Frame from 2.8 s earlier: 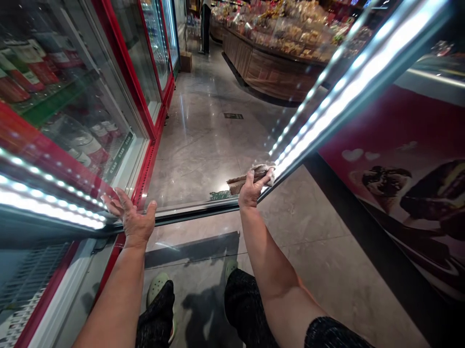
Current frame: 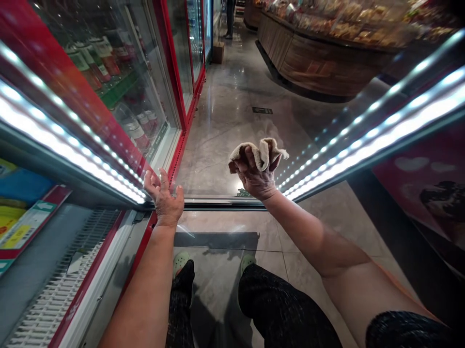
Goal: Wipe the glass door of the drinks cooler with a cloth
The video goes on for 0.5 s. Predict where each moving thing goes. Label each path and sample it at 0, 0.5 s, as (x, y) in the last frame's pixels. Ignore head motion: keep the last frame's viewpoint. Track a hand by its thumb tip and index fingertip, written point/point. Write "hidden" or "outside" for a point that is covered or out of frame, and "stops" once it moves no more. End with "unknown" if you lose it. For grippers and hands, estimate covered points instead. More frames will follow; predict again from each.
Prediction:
beige and brown cloth: (257, 156) (225, 164)
right hand: (237, 173)/(230, 163) (217, 180)/(204, 171)

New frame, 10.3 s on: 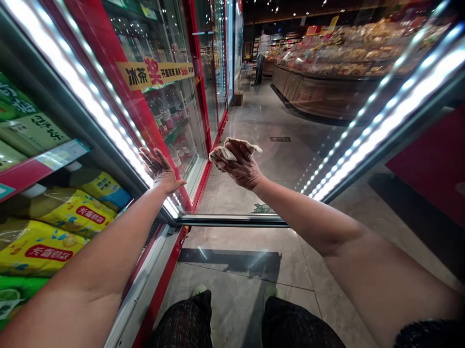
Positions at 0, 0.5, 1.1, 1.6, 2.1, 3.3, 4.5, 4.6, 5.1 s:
beige and brown cloth: (232, 152) (204, 150) (187, 159) (177, 172) (161, 167) (199, 156) (263, 158) (264, 159) (290, 169)
left hand: (185, 178)/(164, 152) (171, 181)/(160, 152) (134, 150)/(141, 126) (124, 149)/(143, 127) (125, 149)/(143, 128) (142, 159)/(142, 127) (184, 155)/(137, 125) (185, 154)/(137, 126) (191, 153)/(156, 143)
right hand: (228, 169)/(214, 166) (200, 168)/(184, 164) (181, 173)/(168, 166) (169, 182)/(159, 178) (158, 177)/(145, 175) (193, 171)/(182, 165) (251, 174)/(237, 161) (252, 175)/(238, 163) (274, 181)/(266, 169)

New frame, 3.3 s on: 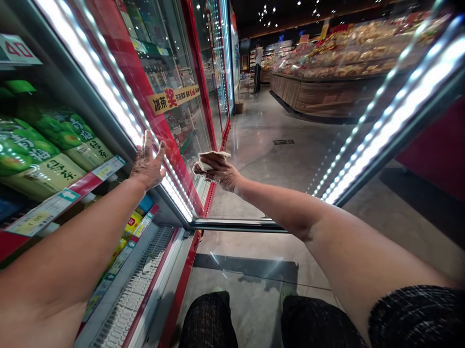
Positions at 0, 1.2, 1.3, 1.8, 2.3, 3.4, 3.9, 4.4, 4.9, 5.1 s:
beige and brown cloth: (211, 162) (267, 160) (268, 161) (293, 169) (318, 169) (359, 153) (320, 156) (287, 159) (274, 152) (270, 145)
left hand: (166, 168)/(165, 142) (199, 162)/(162, 141) (200, 162)/(163, 142) (205, 160)/(174, 154) unknown
right hand: (207, 176)/(198, 171) (258, 175)/(245, 165) (259, 175)/(246, 166) (279, 180)/(270, 170) (299, 179)/(295, 166) (329, 164)/(334, 146) (300, 166)/(296, 152) (277, 168)/(267, 158) (262, 164)/(251, 154) (257, 161)/(247, 149)

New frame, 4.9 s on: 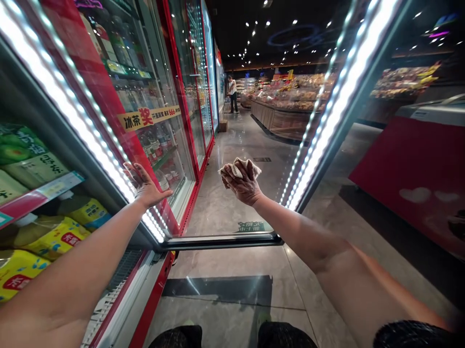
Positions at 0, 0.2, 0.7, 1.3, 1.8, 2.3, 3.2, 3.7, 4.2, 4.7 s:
beige and brown cloth: (240, 171) (237, 165) (216, 175) (192, 182) (166, 173) (147, 169) (142, 157) (164, 170) (189, 177) (202, 176)
left hand: (174, 189)/(145, 165) (172, 190)/(146, 165) (168, 193)/(148, 169) (164, 201)/(153, 176) (160, 209)/(155, 184) unknown
right hand: (230, 182)/(219, 172) (225, 179)/(216, 168) (210, 186)/(197, 178) (189, 192)/(173, 189) (166, 188)/(150, 185) (145, 186)/(130, 182) (135, 179)/(122, 175) (162, 185)/(146, 180) (185, 190)/(169, 183) (198, 189)/(180, 184)

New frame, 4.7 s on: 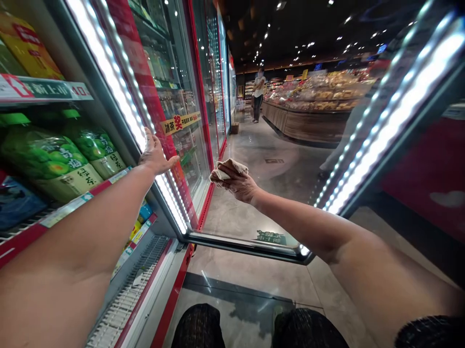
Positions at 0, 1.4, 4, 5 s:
beige and brown cloth: (229, 172) (274, 180) (265, 173) (204, 168)
left hand: (179, 157)/(153, 134) (185, 163)/(172, 136) (195, 171)/(174, 147) (166, 174)/(178, 160)
right hand: (226, 184)/(211, 178) (267, 189)/(257, 182) (256, 183)/(249, 175) (205, 181)/(191, 175)

